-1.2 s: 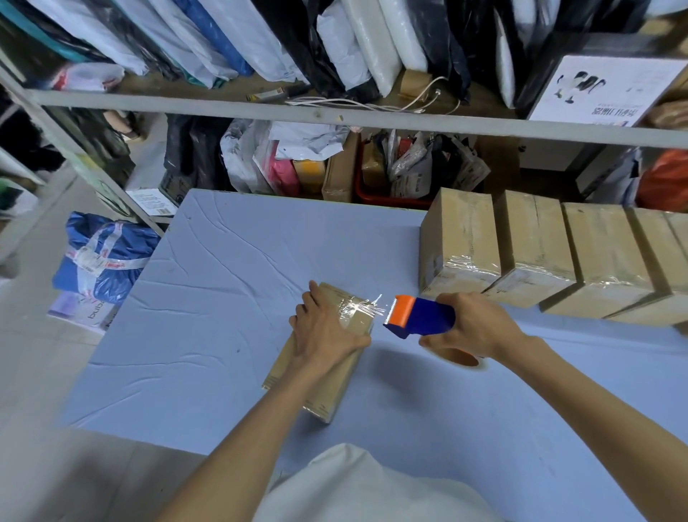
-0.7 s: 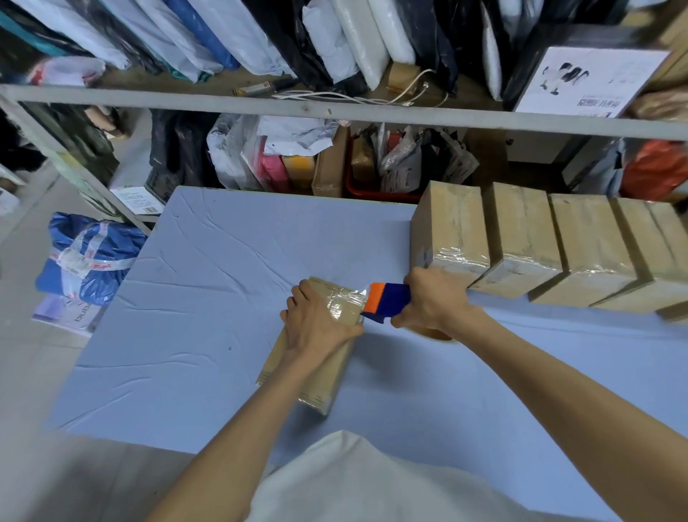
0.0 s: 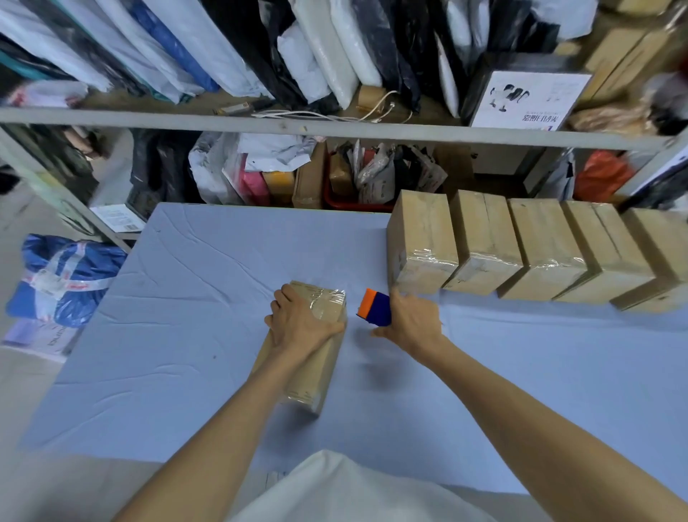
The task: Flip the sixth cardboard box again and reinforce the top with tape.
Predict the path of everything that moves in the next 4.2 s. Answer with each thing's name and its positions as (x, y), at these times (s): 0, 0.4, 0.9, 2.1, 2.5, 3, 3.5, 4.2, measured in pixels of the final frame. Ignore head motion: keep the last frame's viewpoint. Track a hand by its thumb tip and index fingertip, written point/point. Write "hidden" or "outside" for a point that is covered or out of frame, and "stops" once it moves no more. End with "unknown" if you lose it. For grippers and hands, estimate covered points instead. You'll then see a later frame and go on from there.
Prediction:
taped cardboard box: (301, 349) (301, 347) (301, 345) (317, 305) (319, 305) (322, 304) stops
orange and blue tape dispenser: (393, 312) (402, 310) (399, 324) (399, 330) stops
left hand: (345, 314)/(295, 293) (345, 314)/(294, 292) (343, 312)/(295, 293) (295, 271)/(285, 256) (298, 273)/(290, 260) (298, 271)/(297, 262) (295, 267)/(294, 276) (294, 268)/(293, 274)
right hand: (374, 329)/(392, 303) (407, 330)/(405, 302) (399, 347)/(395, 312) (342, 267)/(349, 253) (347, 272)/(350, 264) (348, 271)/(348, 267) (344, 275)/(353, 274) (344, 267)/(353, 276)

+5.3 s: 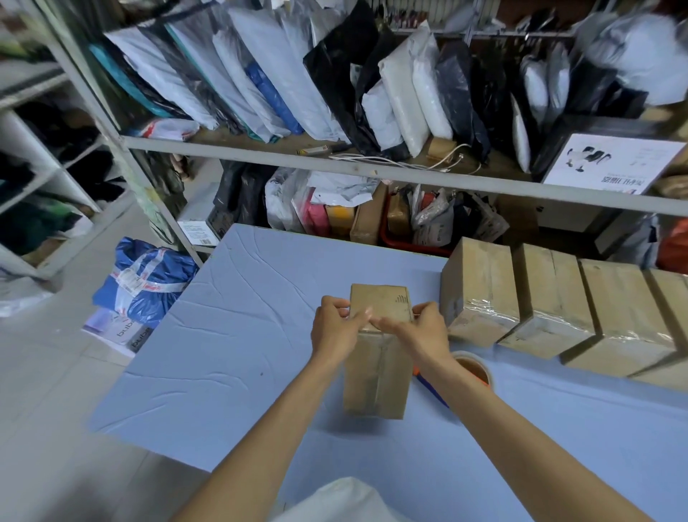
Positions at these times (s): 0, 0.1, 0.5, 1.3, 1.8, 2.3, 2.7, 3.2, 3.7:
taped cardboard box: (378, 351) (378, 353) (377, 353) (378, 349) (376, 343) (386, 313) (412, 277) (422, 264) (430, 271)
left hand: (369, 305)/(348, 303) (366, 314)/(348, 311) (363, 317)/(353, 311) (356, 309)/(355, 304) (367, 304)/(359, 289) (374, 303)/(359, 284) (395, 278)/(383, 260) (422, 277)/(404, 246) (428, 285)/(409, 253)
right hand: (374, 317)/(406, 312) (374, 323)/(404, 313) (395, 330)/(401, 320) (405, 316)/(398, 312) (395, 357)/(405, 294) (409, 299)/(422, 292) (427, 281)/(440, 262) (423, 278)/(434, 261) (424, 285)/(442, 272)

